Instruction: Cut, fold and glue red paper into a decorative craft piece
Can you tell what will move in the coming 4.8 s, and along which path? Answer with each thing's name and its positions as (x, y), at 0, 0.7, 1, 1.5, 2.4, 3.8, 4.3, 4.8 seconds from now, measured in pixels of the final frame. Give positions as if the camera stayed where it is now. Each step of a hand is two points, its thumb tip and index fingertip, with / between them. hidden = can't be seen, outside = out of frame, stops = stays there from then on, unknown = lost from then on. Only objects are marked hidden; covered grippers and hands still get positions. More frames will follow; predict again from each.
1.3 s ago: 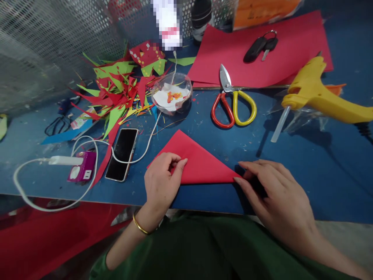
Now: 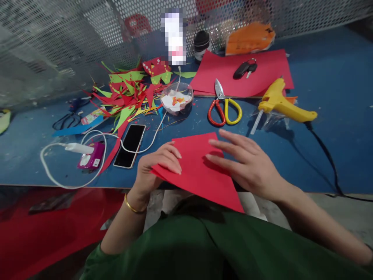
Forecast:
folded red paper sheet: (198, 167) (200, 151) (198, 152) stops
left hand: (175, 168)/(178, 176) (172, 176)/(171, 181) (171, 178)/(168, 183) (167, 175)/(165, 182) (167, 176)/(164, 182) (172, 179)/(186, 166) (161, 176)/(169, 170) (167, 177)/(167, 181)
right hand: (227, 165)/(207, 159) (218, 162)/(213, 157) (216, 157)/(216, 155) (211, 154)/(215, 152) (208, 152)/(217, 147) (207, 153)/(216, 147) (208, 153)/(217, 147) (208, 158)/(214, 152)

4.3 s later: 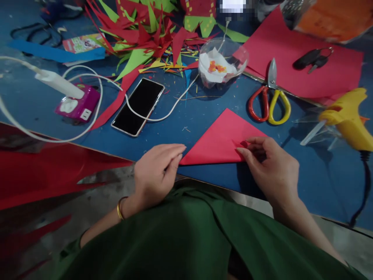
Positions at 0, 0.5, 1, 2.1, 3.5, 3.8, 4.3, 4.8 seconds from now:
left hand: (178, 157)/(189, 153) (183, 160)/(181, 165) (178, 162)/(174, 162) (176, 155)/(173, 162) (175, 155)/(173, 162) (177, 154)/(188, 147) (183, 163)/(197, 154) (198, 184)/(199, 158)
right hand: (237, 147)/(245, 143) (239, 153)/(245, 148) (239, 159)/(245, 160) (237, 150)/(242, 150) (234, 148)/(242, 148) stops

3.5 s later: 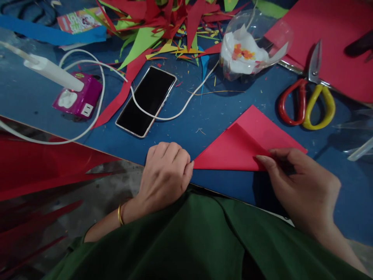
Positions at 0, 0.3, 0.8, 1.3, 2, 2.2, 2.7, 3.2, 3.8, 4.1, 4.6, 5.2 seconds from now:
left hand: (188, 160)/(186, 168) (191, 160)/(204, 152) (197, 171)/(213, 161) (213, 195)/(215, 165) (211, 193)/(216, 166) (211, 193)/(216, 165) (211, 192)/(216, 167) (208, 188)/(207, 162) (197, 172)/(193, 166) (203, 186)/(201, 165) (217, 198)/(221, 169) (219, 190)/(233, 166)
right hand: (259, 155)/(266, 155) (258, 156)/(265, 156) (258, 156)/(264, 155) (259, 156)/(265, 156) (263, 151)/(263, 152) (260, 148)/(264, 152) (261, 149)/(265, 143) (219, 195)/(216, 162) (218, 199)/(214, 165) (217, 198)/(214, 165) (214, 199)/(214, 164) (220, 204)/(222, 158)

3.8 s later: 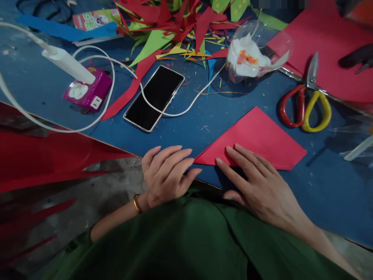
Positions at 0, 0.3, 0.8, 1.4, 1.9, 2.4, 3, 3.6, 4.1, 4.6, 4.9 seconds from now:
left hand: (202, 167)/(198, 160) (207, 180)/(206, 160) (220, 193)/(225, 165) (222, 187)/(238, 161) (226, 193)/(225, 165) (222, 190)/(223, 166) (221, 189)/(220, 167) (205, 184)/(202, 163) (221, 191)/(221, 165) (229, 190)/(229, 161) (228, 188)/(229, 160)
right hand: (221, 194)/(218, 161) (220, 194)/(217, 161) (217, 194)/(218, 161) (223, 199)/(226, 155) (222, 197)/(224, 159) (221, 193)/(222, 157) (222, 191)/(222, 157) (222, 195)/(224, 155) (220, 195)/(223, 156) (235, 197)/(242, 159) (266, 198)/(277, 166)

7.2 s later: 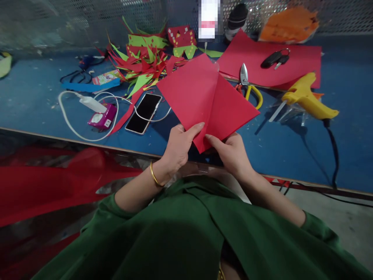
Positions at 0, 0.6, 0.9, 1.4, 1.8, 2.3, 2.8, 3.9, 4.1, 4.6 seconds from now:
folded red paper sheet: (205, 100) (205, 97) (207, 100) (211, 102) (213, 108) (215, 123) stops
left hand: (208, 122)/(206, 122) (212, 127)/(209, 127) (210, 141)/(210, 143) (208, 138)/(207, 143) (206, 139)/(205, 141) (193, 142)/(194, 140) (190, 155)/(190, 145) (178, 154)/(178, 147) (183, 159)/(182, 147) (186, 167)/(183, 148)
right hand: (206, 135)/(209, 142) (236, 105)/(225, 111) (228, 102)/(227, 113) (231, 100)/(235, 116) (209, 124)/(211, 129) (203, 160)/(203, 142) (199, 164)/(200, 144) (187, 171)/(186, 148) (186, 172)/(185, 147) (188, 168)/(189, 147)

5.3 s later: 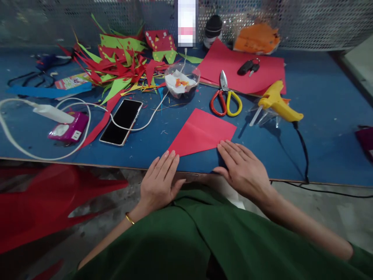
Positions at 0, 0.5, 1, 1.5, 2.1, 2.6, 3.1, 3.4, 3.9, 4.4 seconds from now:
folded red paper sheet: (200, 133) (197, 133) (196, 135) (196, 136) (198, 136) (196, 137) (186, 122) (193, 95) (193, 117) (190, 123)
left hand: (185, 178)/(181, 156) (211, 175)/(205, 149) (198, 173)/(192, 149) (208, 173)/(202, 149) (191, 175)/(187, 152) (167, 183)/(162, 162) (144, 91)/(158, 99) outside/(177, 49) (197, 74)/(193, 83) (188, 58)/(186, 74)
right hand: (212, 168)/(216, 147) (215, 166)/(220, 145) (207, 169)/(215, 144) (211, 167)/(219, 144) (209, 168)/(220, 143) (218, 152)/(217, 147) (214, 127)/(210, 130) (219, 76)/(213, 98) (205, 98)/(207, 112) (202, 103)/(206, 114)

